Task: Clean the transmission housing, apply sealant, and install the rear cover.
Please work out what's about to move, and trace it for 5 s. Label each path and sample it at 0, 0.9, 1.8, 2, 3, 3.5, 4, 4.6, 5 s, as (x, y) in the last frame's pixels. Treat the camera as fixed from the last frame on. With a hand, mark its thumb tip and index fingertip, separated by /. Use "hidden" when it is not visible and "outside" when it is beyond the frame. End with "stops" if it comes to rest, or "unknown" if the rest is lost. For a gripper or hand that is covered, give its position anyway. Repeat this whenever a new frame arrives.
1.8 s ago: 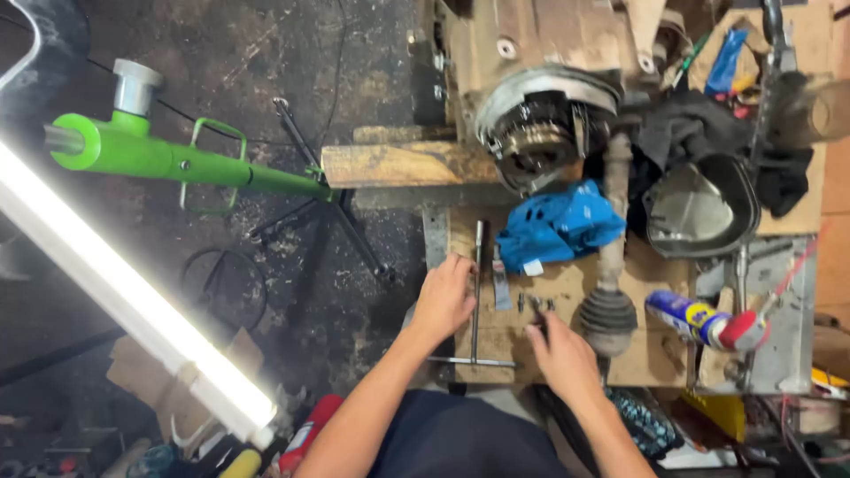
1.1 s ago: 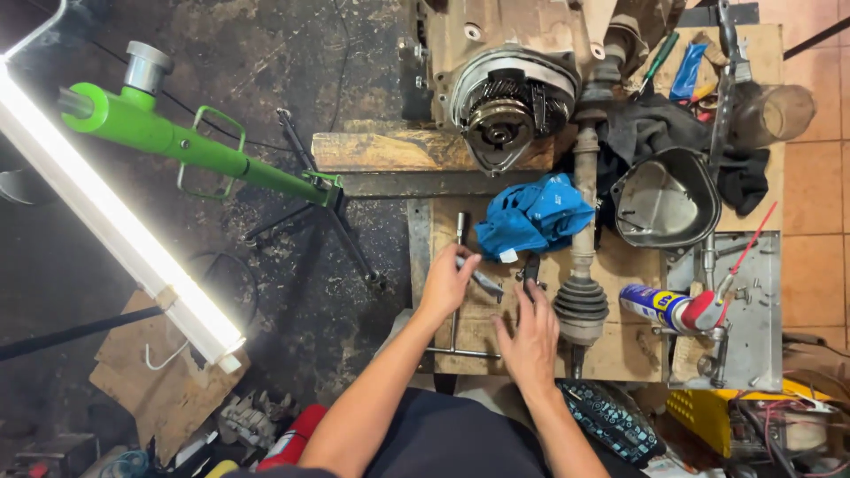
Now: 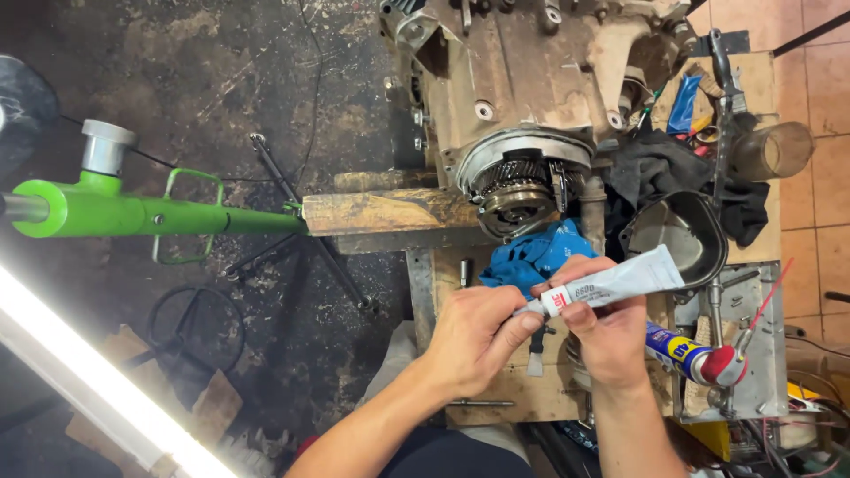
grey sealant tube: (611, 283) (620, 253) (642, 237) (647, 235) (679, 184) (640, 142) stops
small translucent tube cap: (529, 308) (536, 270) (543, 271) (540, 284) (524, 310) (497, 308) (491, 314) stops
left hand: (533, 319)/(516, 330) (556, 277)/(542, 267) (537, 271)/(540, 282) (537, 286)/(536, 295) (525, 314)/(518, 313) (497, 312)/(492, 310) (490, 322)/(487, 309) stops
right hand: (571, 308)/(562, 287) (589, 271)/(578, 253) (644, 239)/(632, 228) (656, 237)/(644, 225) (658, 179)/(661, 168) (591, 128)/(611, 126) stops

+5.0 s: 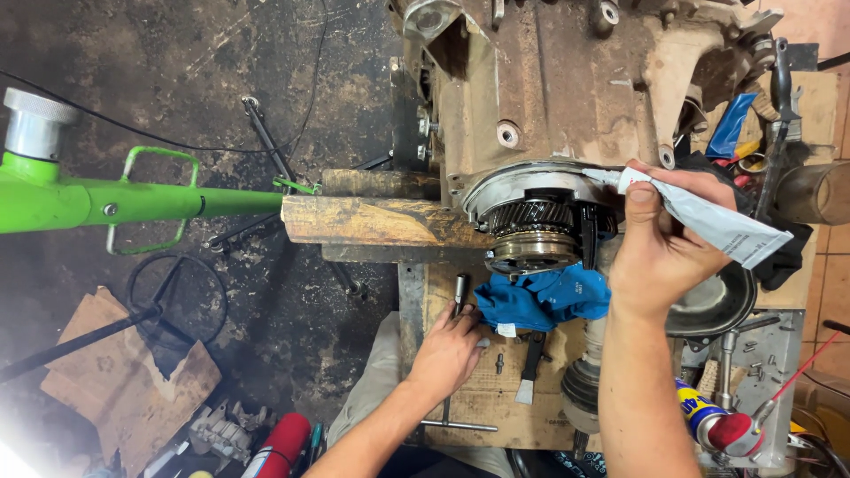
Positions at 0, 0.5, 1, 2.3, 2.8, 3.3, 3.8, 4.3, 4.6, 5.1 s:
grey sealant tube: (701, 214) (709, 218) (718, 219) (735, 229) (732, 235) (726, 240) (713, 246) (700, 252) (693, 253) (678, 255)
small translucent tube cap: (482, 343) (484, 343) (484, 343) (487, 344) (490, 344) (492, 345) (504, 344) (590, 334) (555, 318) (551, 299)
left hand: (481, 351)/(480, 336) (480, 351)/(479, 341) (484, 349)/(485, 336) (485, 349)/(487, 335) (488, 350)/(490, 336) (494, 351)/(489, 341) (503, 349)/(499, 345) (587, 340)/(589, 323) (553, 313)/(550, 306) (564, 305)/(539, 293)
right hand: (646, 178)/(666, 180) (654, 178)/(673, 182) (662, 179)/(680, 183) (689, 188)/(697, 192) (687, 195)/(698, 199) (687, 203)/(696, 207) (684, 209)/(688, 214) (677, 220)/(683, 223) (670, 223)/(675, 225) (663, 228)/(659, 226)

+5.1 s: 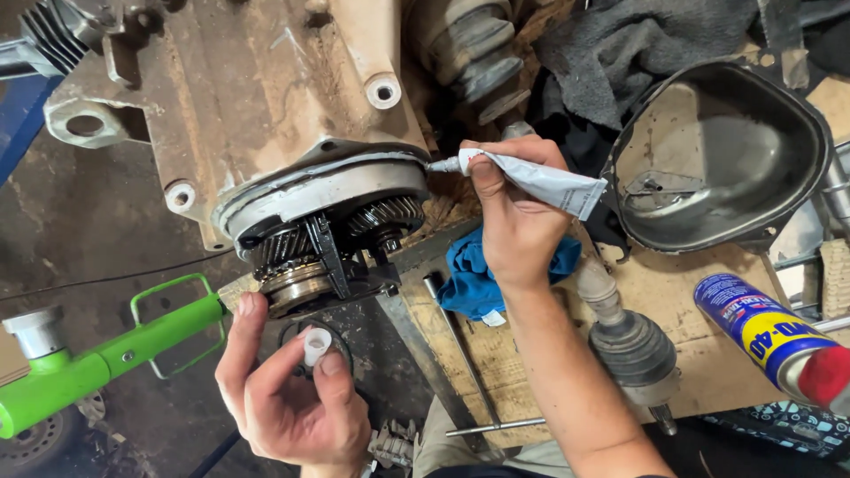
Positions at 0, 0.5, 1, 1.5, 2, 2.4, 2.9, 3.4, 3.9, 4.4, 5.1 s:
grey sealant tube: (534, 178) (529, 196) (524, 211) (512, 220) (495, 238) (577, 259) (141, 305) (172, 284) (178, 285) (163, 285) (163, 251)
small translucent tube cap: (316, 345) (324, 347) (332, 349) (333, 349) (328, 349) (334, 358) (354, 441) (315, 448) (320, 440) (317, 440) (324, 435)
left hand: (323, 350)/(307, 341) (332, 353)/(317, 342) (342, 359)/(322, 345) (345, 362)/(324, 349) (341, 363)/(320, 350) (338, 367)/(324, 355) (365, 455)/(346, 443) (313, 461)/(322, 455) (318, 452)/(324, 446) (312, 452)/(326, 445) (322, 445)/(332, 441)
right hand: (480, 158)/(491, 152) (482, 175)/(491, 170) (481, 188)/(490, 184) (475, 198)/(484, 191) (458, 210)/(468, 205) (530, 229)/(545, 218) (106, 309)/(114, 291) (183, 300)/(182, 279) (181, 284)/(174, 276) (164, 288)/(165, 280) (170, 250)/(164, 261)

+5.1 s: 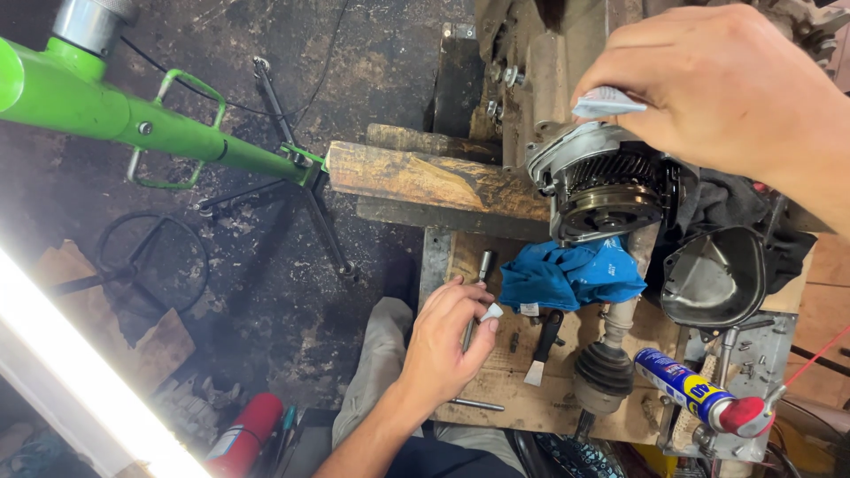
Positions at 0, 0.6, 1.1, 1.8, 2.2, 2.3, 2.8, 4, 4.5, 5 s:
grey sealant tube: (608, 102) (671, 94) (719, 100) (767, 119) (789, 306) (629, 325) (528, 267) (471, 215) (485, 195) (487, 184)
small translucent tube cap: (490, 313) (492, 315) (496, 320) (503, 324) (583, 327) (586, 313) (510, 277) (494, 291) hidden hidden
left hand: (493, 320)/(486, 322) (494, 323)/(486, 326) (498, 328)/(491, 329) (505, 332)/(498, 331) (577, 339)/(578, 321) (588, 330)/(595, 314) (508, 294)/(513, 275) (471, 221)/(482, 198) (506, 192)/(509, 182) (507, 172)/(509, 166)
right hand: (611, 106)/(592, 107) (623, 83)/(629, 96) (650, 98)/(671, 93) (691, 103)/(720, 93) (737, 266)/(790, 260) (619, 303)/(628, 280) (514, 324)/(526, 275) (496, 292)/(480, 299) (484, 239)/(477, 214) (493, 205)/(464, 196)

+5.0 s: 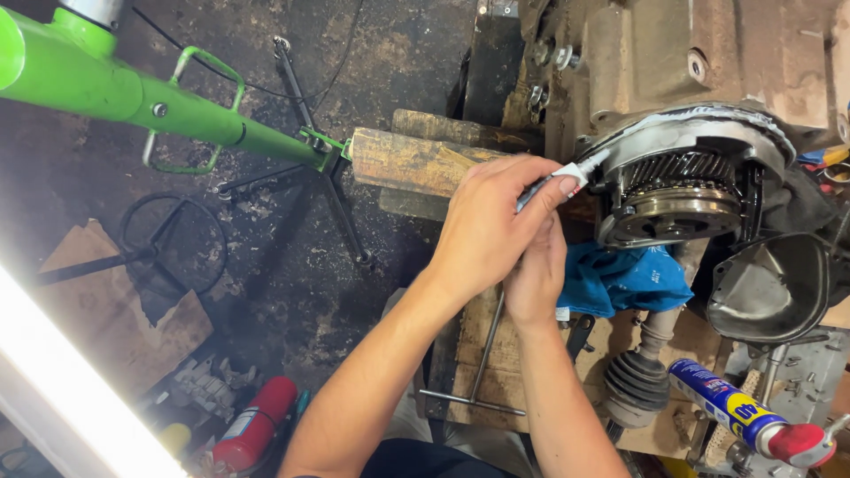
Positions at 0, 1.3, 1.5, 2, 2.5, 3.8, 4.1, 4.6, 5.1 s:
grey sealant tube: (542, 190) (576, 163) (574, 164) (569, 172) (561, 178) (554, 189) (555, 191) (552, 195) (555, 202)
left hand: (571, 179)/(570, 171) (580, 173)/(560, 190) (577, 174)/(557, 191) (570, 178)/(552, 195) (560, 185)/(544, 199) (543, 197)/(538, 209) (545, 201)/(540, 211) (551, 207)/(544, 215) (554, 218)/(550, 223)
right hand: (545, 213)/(512, 200) (547, 203)/(534, 171) (543, 203)/(531, 172) (533, 232)/(524, 209) (539, 240)/(530, 219) (524, 250)/(512, 234) (518, 251)/(507, 236) (514, 229)/(500, 211) (530, 229)/(516, 209)

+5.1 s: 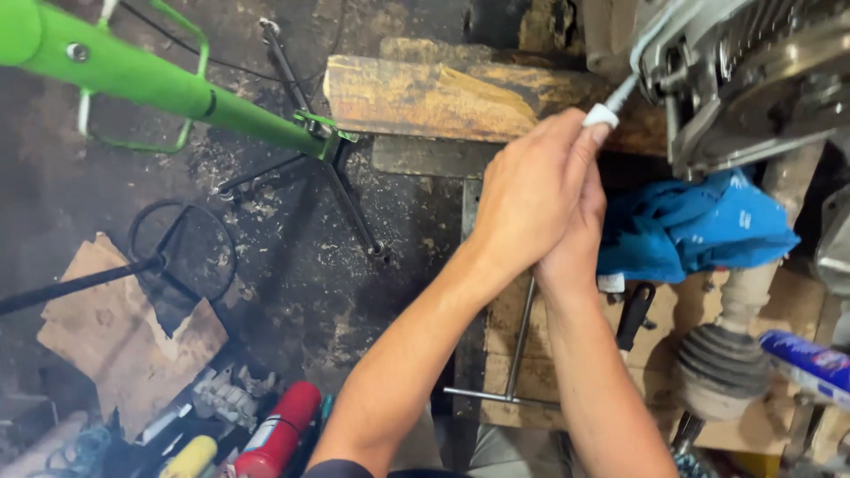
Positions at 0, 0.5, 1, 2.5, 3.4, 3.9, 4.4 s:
grey sealant tube: (599, 118) (596, 122) (601, 134) (628, 166) (651, 190) (675, 197) (694, 200)
left hand: (602, 135)/(593, 152) (595, 140)/(572, 163) (597, 154)/(574, 171) (639, 171)/(623, 177) (663, 184)/(666, 182) (686, 191)/(684, 189) (711, 195)/(706, 192)
right hand: (565, 162)/(544, 141) (569, 158)/(555, 132) (569, 167)/(566, 140) (613, 192)/(589, 169) (650, 203)/(617, 207) (681, 214)/(643, 220) (702, 214)/(661, 219)

